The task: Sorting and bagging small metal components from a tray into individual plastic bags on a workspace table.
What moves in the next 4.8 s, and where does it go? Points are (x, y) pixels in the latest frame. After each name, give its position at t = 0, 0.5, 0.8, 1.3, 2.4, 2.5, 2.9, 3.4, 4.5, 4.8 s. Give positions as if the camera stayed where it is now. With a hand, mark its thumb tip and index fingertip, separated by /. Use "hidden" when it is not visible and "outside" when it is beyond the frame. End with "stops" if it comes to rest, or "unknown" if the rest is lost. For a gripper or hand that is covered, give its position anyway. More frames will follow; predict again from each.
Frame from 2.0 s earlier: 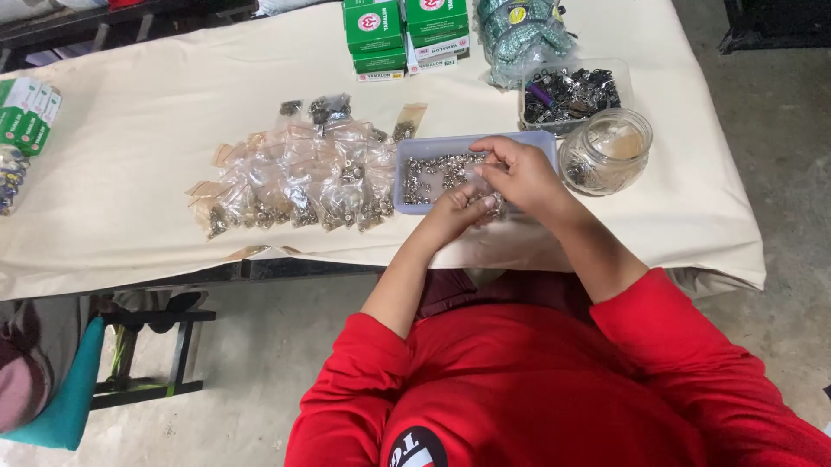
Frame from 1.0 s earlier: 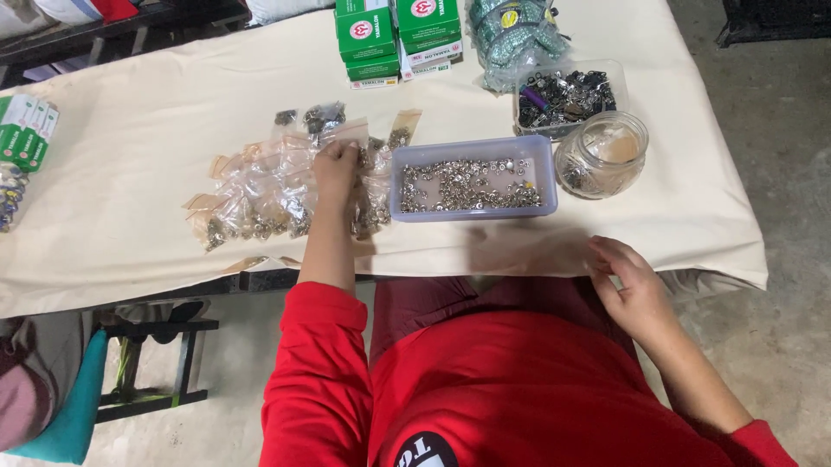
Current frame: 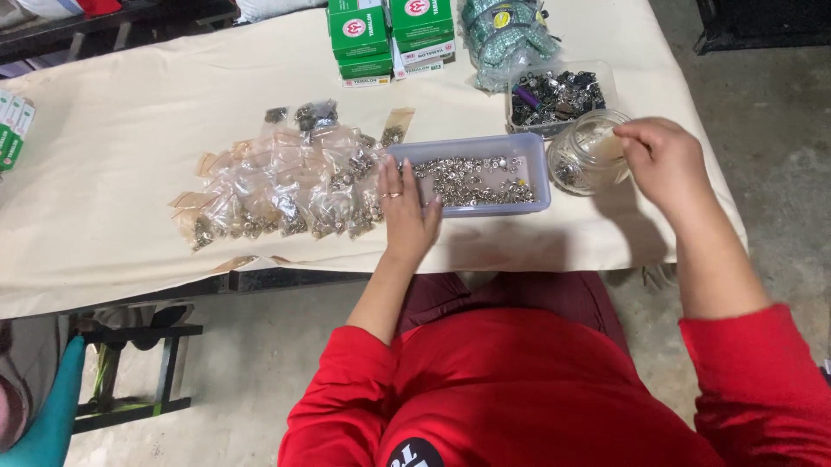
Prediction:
small clear zip bag: hidden hidden hidden (613, 120) (493, 214) (492, 213) (476, 268) (484, 286) (470, 290) (464, 287)
left hand: (436, 195)/(406, 160) (455, 220)/(442, 185) (454, 221)/(441, 185) (460, 212)/(439, 177) (506, 226)/(507, 185) (504, 224)/(507, 189) (488, 243)/(502, 226) (495, 259)/(503, 247) (490, 287)/(496, 269) (482, 286)/(492, 263)
right hand: (629, 141)/(617, 131) (574, 194)/(579, 171) (583, 162)/(576, 162) (630, 102)/(632, 85) (502, 210)/(491, 202) (501, 212)/(495, 204) (498, 239)/(493, 234) (492, 267)/(475, 254) (489, 280)/(475, 281) (477, 280)/(470, 289)

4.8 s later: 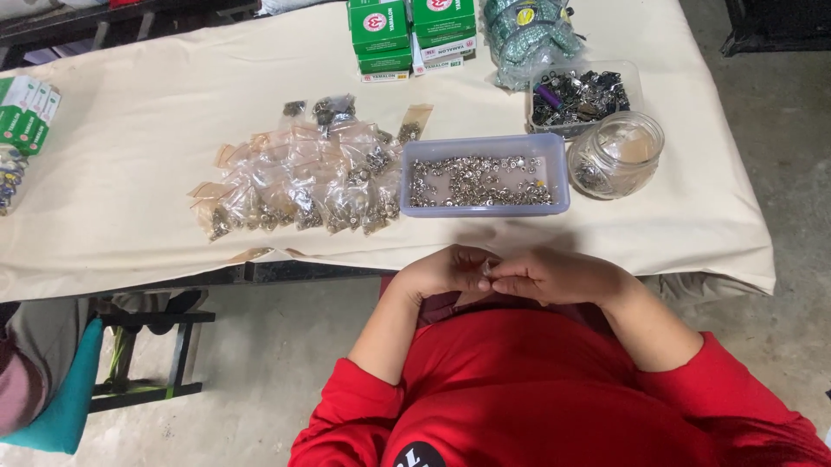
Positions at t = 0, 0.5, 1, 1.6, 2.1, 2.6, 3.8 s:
small clear zip bag: (476, 288) (424, 240) (418, 236) (385, 228) (408, 167) (456, 172) (462, 174)
left hand: (495, 288)/(506, 264) (431, 232)/(435, 208) (421, 221)/(421, 203) (383, 216)/(383, 195) (423, 170)/(404, 138) (472, 179)/(458, 146) (471, 188)/(461, 159)
right hand: (490, 281)/(482, 289) (539, 220)/(528, 200) (549, 204)/(547, 205) (415, 191)/(424, 209) (498, 168)/(496, 155) (497, 200)/(498, 189) (499, 162)/(493, 148)

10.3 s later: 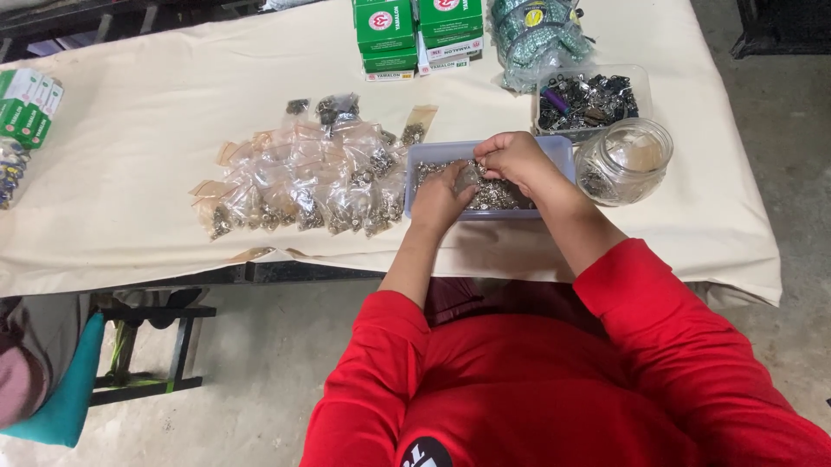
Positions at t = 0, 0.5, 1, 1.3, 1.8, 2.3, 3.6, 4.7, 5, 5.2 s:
small clear zip bag: (466, 178) (467, 177) (466, 177) (467, 176) (467, 178) (467, 178) (467, 179) (461, 181) (458, 178) (445, 165)
left hand: (474, 192)/(464, 165) (475, 192)/(464, 164) (474, 192)/(465, 166) (473, 193)/(465, 166) (473, 193)/(465, 166) (475, 192)/(464, 166) (474, 192)/(464, 168) (470, 192)/(461, 160) (467, 185)/(454, 152) (458, 161)/(438, 136)
right hand: (483, 162)/(476, 150) (488, 159)/(475, 146) (487, 163)/(479, 149) (486, 162)/(477, 152) (484, 158)/(475, 150) (483, 162)/(473, 152) (477, 170)/(465, 161) (500, 193)/(497, 191) (500, 204)/(499, 193) (509, 199)/(503, 193)

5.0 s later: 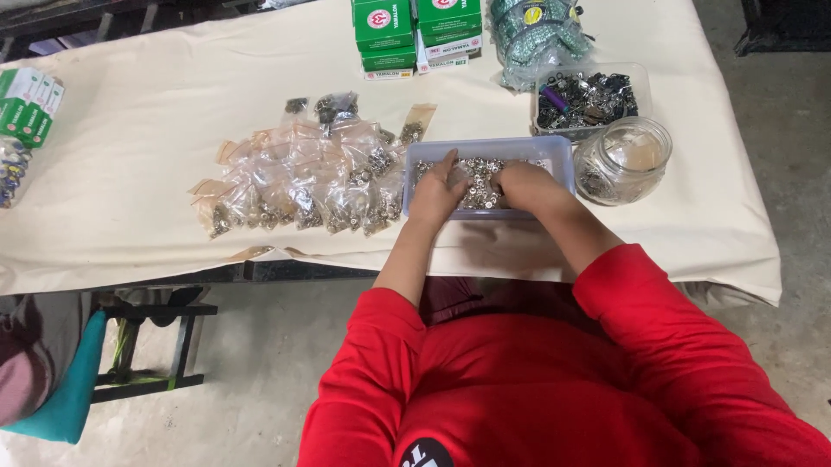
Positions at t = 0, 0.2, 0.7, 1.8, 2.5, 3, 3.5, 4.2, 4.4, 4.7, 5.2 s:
small clear zip bag: (458, 176) (446, 164) (487, 177) (470, 176) (479, 176) stops
handful of small silver metal parts: hidden hidden hidden hidden (514, 164) (500, 149) (498, 158) (497, 154) (495, 155) (496, 155) hidden
left hand: (468, 184)/(455, 151) (458, 160)/(439, 135) (487, 199)/(477, 159) (483, 185)/(475, 160) stops
right hand: (501, 203)/(500, 192) (510, 198)/(504, 192) (512, 197)/(517, 189) (514, 205)/(518, 188) (513, 168)/(507, 153) (500, 151)/(492, 141) (496, 152)/(490, 143) (496, 159)/(485, 148) (498, 160)/(488, 149) (498, 164)/(485, 154) (492, 153)/(476, 146)

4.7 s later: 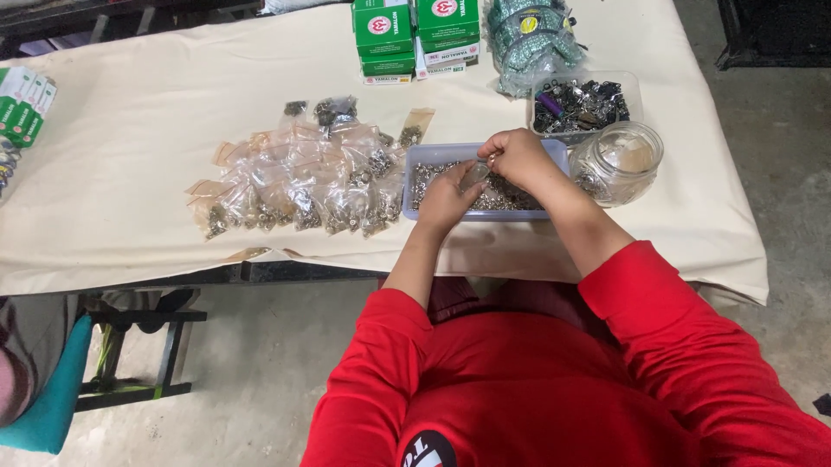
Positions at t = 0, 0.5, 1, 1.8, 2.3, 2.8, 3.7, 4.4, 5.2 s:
small clear zip bag: (474, 176) (473, 175) (473, 175) (486, 170) (490, 178) (463, 236) (380, 197) (387, 197) (391, 194)
left hand: (482, 188)/(475, 164) (483, 189)/(476, 165) (481, 189)/(475, 164) (497, 191)/(494, 157) (496, 200)/(498, 179) (462, 233)/(470, 234) (376, 191)/(384, 189) (392, 219)/(363, 179) (396, 223)/(369, 190)
right hand: (494, 167)/(481, 157) (489, 156)/(473, 150) (484, 150)/(471, 147) (488, 149)/(483, 142) (495, 166)/(494, 163) (524, 240)/(520, 226) (533, 245)/(528, 235) (535, 246)/(527, 241) (613, 160)/(605, 163)

